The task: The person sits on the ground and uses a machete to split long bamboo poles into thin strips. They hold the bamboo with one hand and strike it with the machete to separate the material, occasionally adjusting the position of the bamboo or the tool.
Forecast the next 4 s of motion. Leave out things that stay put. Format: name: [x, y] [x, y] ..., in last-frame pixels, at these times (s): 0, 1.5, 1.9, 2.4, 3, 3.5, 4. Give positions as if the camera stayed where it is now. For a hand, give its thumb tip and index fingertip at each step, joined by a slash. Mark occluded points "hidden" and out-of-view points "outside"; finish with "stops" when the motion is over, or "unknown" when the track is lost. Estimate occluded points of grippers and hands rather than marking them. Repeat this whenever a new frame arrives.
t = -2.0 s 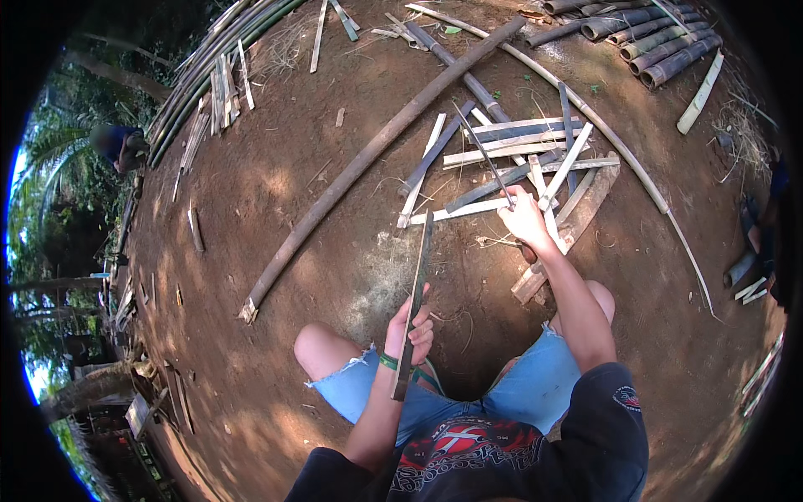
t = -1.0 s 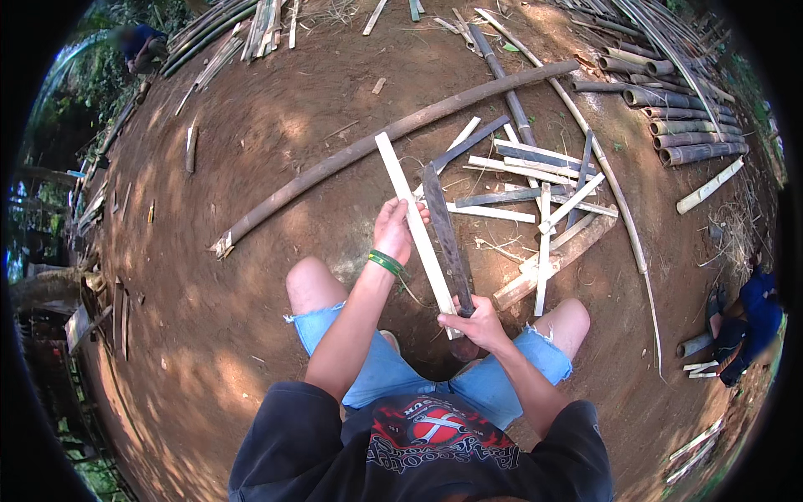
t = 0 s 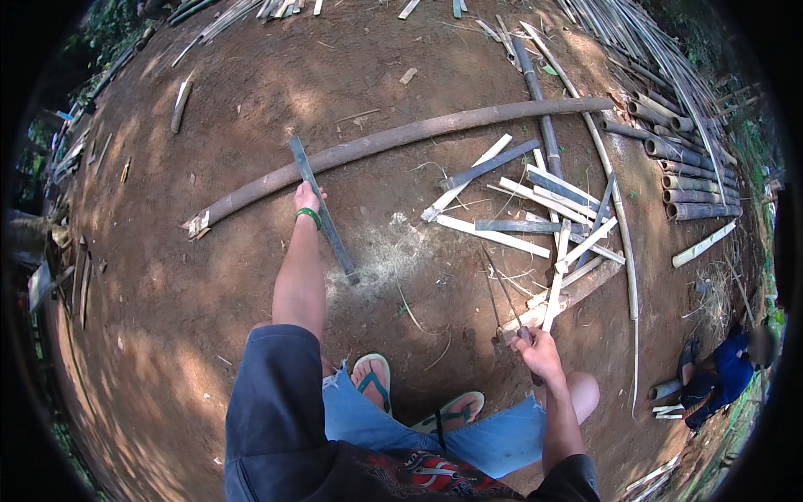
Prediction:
machete: [512, 307] [554, 233] [544, 184] [484, 266] [449, 250] [458, 282] [462, 275]
green-backed bamboo strip: [321, 211] [345, 216] stops
dark-backed bamboo strip: [493, 236] [516, 241] [542, 234] [547, 257] [524, 251] [532, 245] [536, 234]
left hand: [304, 179]/[313, 180] [475, 298]/[472, 289] [544, 279]/[504, 182] [462, 200]/[470, 238] [448, 200]/[449, 239] [451, 198]/[454, 235] [456, 187]/[465, 222]
right hand: [515, 340]/[522, 340] [530, 268]/[528, 267] [510, 244]/[511, 236] [465, 315]/[472, 325] [449, 315]/[455, 322] stops

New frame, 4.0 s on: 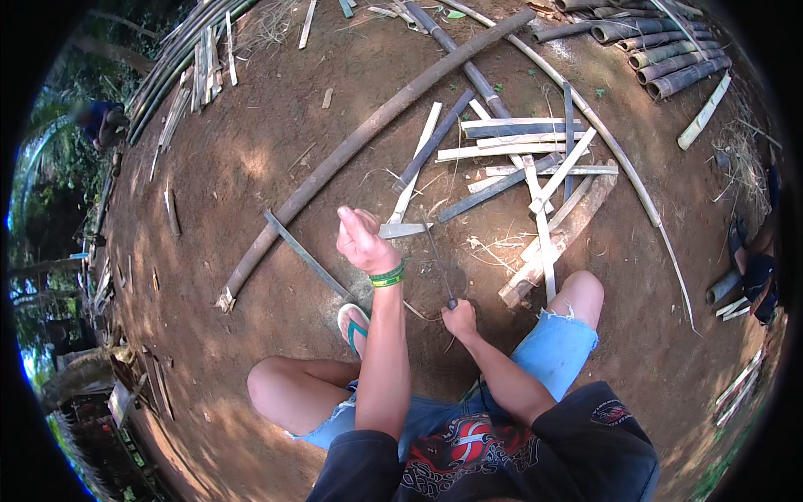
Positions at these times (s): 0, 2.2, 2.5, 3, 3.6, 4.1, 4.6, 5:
machete: [438, 257] [390, 239] [390, 241] [416, 261] [436, 261] [440, 256] [422, 150] [482, 97]
dark-backed bamboo strip: [394, 231] [402, 266] [400, 257] [392, 252] [394, 245] [406, 245] [412, 259] [423, 206]
left hand: [339, 211]/[365, 233] [360, 254]/[366, 265] [353, 248]/[359, 257] [344, 246]/[343, 238] [348, 229]/[358, 245] [382, 245]/[369, 247] [384, 204]/[377, 188] [422, 313]/[416, 288]
right hand: [444, 301]/[451, 306] [412, 297]/[411, 318] [411, 297]/[413, 316] [425, 287]/[430, 302] [443, 287]/[445, 308] [446, 282]/[449, 309] [417, 246]/[423, 239] [433, 165]/[433, 166]

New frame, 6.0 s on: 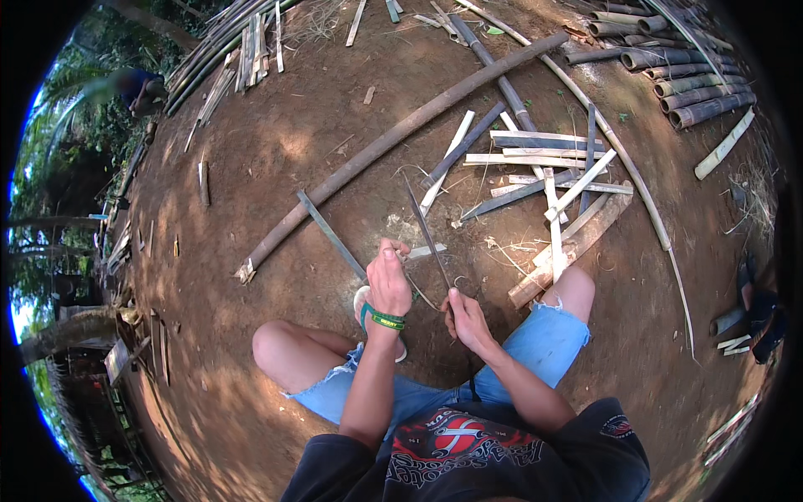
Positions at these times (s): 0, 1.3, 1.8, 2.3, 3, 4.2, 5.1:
machete: [430, 245] [415, 248] [458, 270] [450, 268] [458, 270] [459, 255] [405, 225]
dark-backed bamboo strip: [417, 254] [402, 251] [408, 248] [423, 264] [415, 271] [404, 257] [409, 241]
left hand: [392, 248]/[402, 251] [358, 260]/[372, 257] [365, 251]/[378, 251] [390, 279]/[394, 274] [386, 297]/[389, 288] [367, 269]/[381, 263] [387, 255]/[387, 264]
right hand: [453, 287]/[447, 312] [437, 288]/[443, 307] [466, 298]/[468, 326] [474, 293]/[487, 311] [494, 286]/[515, 306] [486, 276]/[503, 302] [433, 271]/[437, 308]

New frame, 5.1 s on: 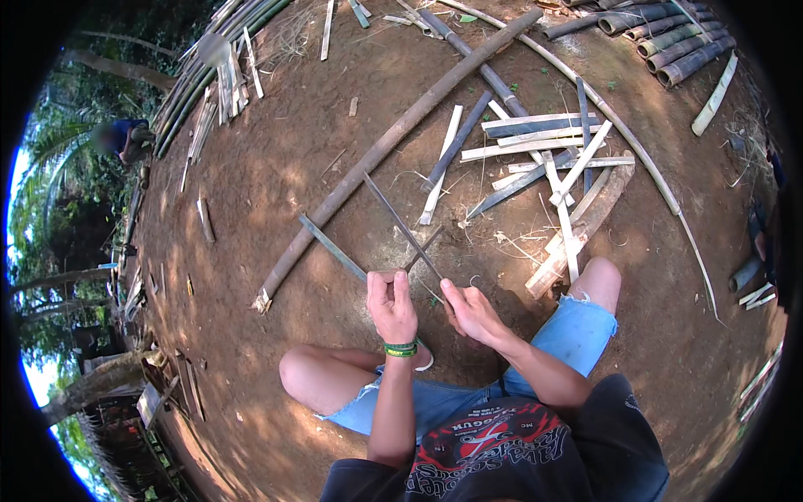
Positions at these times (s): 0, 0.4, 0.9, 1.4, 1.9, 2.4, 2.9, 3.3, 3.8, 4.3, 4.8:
machete: [412, 238] [401, 233] [404, 237] [398, 249] [427, 252] [450, 263] [451, 257] [459, 240] [465, 204] [457, 245] [401, 255]
dark-backed bamboo strip: [418, 255] [423, 254] [405, 274] [410, 259] [407, 255] [401, 249] [405, 245] [397, 259] [424, 274] [420, 263] [420, 267]
left hand: [398, 273]/[400, 282] [399, 275]/[402, 280] [410, 278]/[408, 277] [396, 280]/[399, 286] [389, 280]/[392, 286] [371, 271]/[378, 280] [378, 258]/[382, 270] [345, 309]/[357, 308] [387, 340]/[380, 324] [382, 264]/[388, 275] [381, 277]/[390, 284]
right hand: [447, 281]/[457, 317] [441, 285]/[453, 321] [446, 282]/[458, 317] [443, 288]/[458, 319] [456, 288]/[469, 312] [473, 285]/[483, 304] [476, 284]/[487, 298] [450, 270]/[451, 283] [434, 244]/[442, 241] [466, 290]/[473, 307] [445, 298]/[454, 325]

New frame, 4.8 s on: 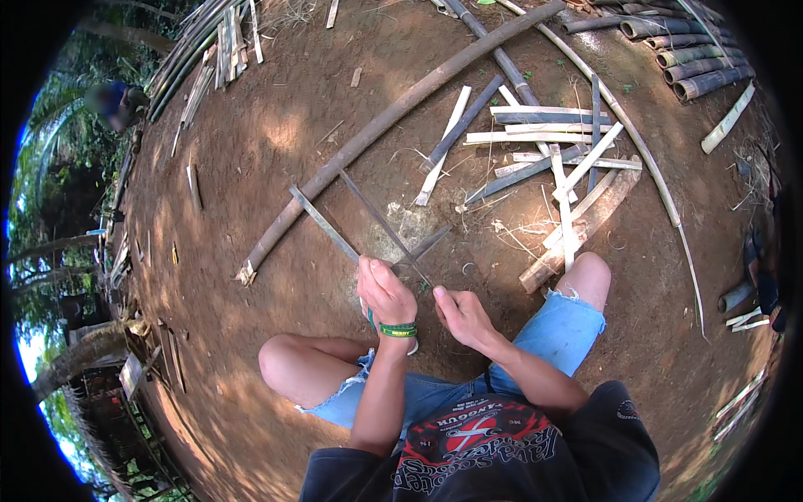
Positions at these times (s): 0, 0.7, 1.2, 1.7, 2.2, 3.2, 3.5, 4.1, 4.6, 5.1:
machete: [395, 238] [397, 234] [389, 246] [450, 238] [472, 255] [409, 180] [412, 188] [434, 202] [425, 257] [419, 262]
dark-backed bamboo strip: [417, 254] [415, 251] [417, 255] [404, 254] [402, 248] [395, 221] [396, 233] [420, 252] [435, 274] [438, 273]
left hand: [374, 262]/[383, 269] [368, 263]/[379, 271] [376, 269]/[385, 275] [361, 264]/[373, 271] [354, 258]/[365, 264] [333, 187]/[320, 158] [345, 192]/[303, 170] [385, 247]/[374, 234] [427, 283]/[422, 271] [425, 287]/[426, 277]
right hand: [439, 287]/[445, 315] [436, 286]/[440, 318] [437, 293]/[444, 310] [465, 263]/[475, 286] [480, 281]/[483, 309] [428, 271]/[432, 255] [431, 268]/[434, 253] [451, 281]/[458, 271] [460, 334]/[467, 335] [460, 334]/[471, 334]

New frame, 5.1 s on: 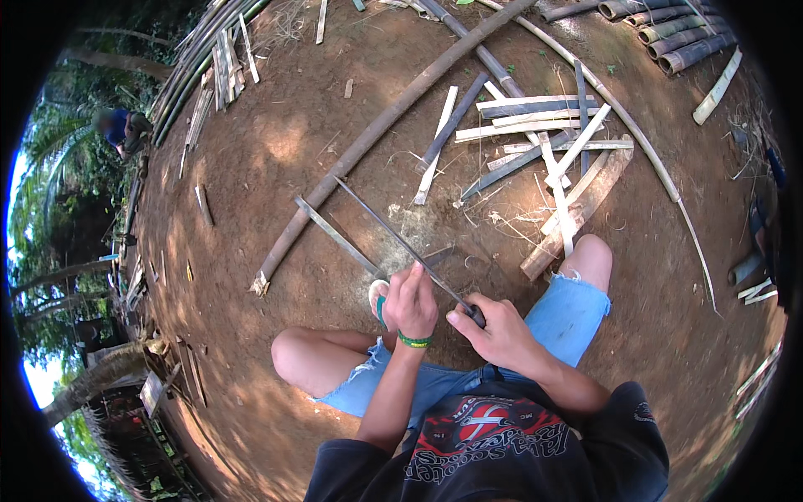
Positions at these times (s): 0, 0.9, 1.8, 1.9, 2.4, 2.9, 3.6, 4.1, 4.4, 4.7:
machete: [412, 251] [429, 271] [474, 262] [466, 257] [472, 210] [447, 187] [469, 113] [498, 128] [424, 216] [434, 198]
dark-backed bamboo strip: [432, 261] [428, 265] [420, 255] [414, 259] [423, 283] [447, 237] [402, 245] [447, 232] [436, 228] [431, 231]
left hand: [421, 276]/[419, 265] [387, 200]/[357, 139] [403, 272]/[395, 275] [387, 272]/[380, 276] [376, 356]/[377, 358] [439, 325]/[447, 302] [407, 314]/[415, 293] [440, 311]/[441, 287] [428, 300]/[435, 279] [422, 313]/[428, 292]
right hand: [454, 317]/[467, 317] [467, 309]/[484, 322] [484, 277]/[500, 289] [479, 276]/[494, 291] [448, 238]/[451, 244] [479, 234]/[490, 232] [516, 186]/[525, 185] [543, 165]/[550, 162] [486, 221]/[490, 213] [501, 199]/[505, 190]

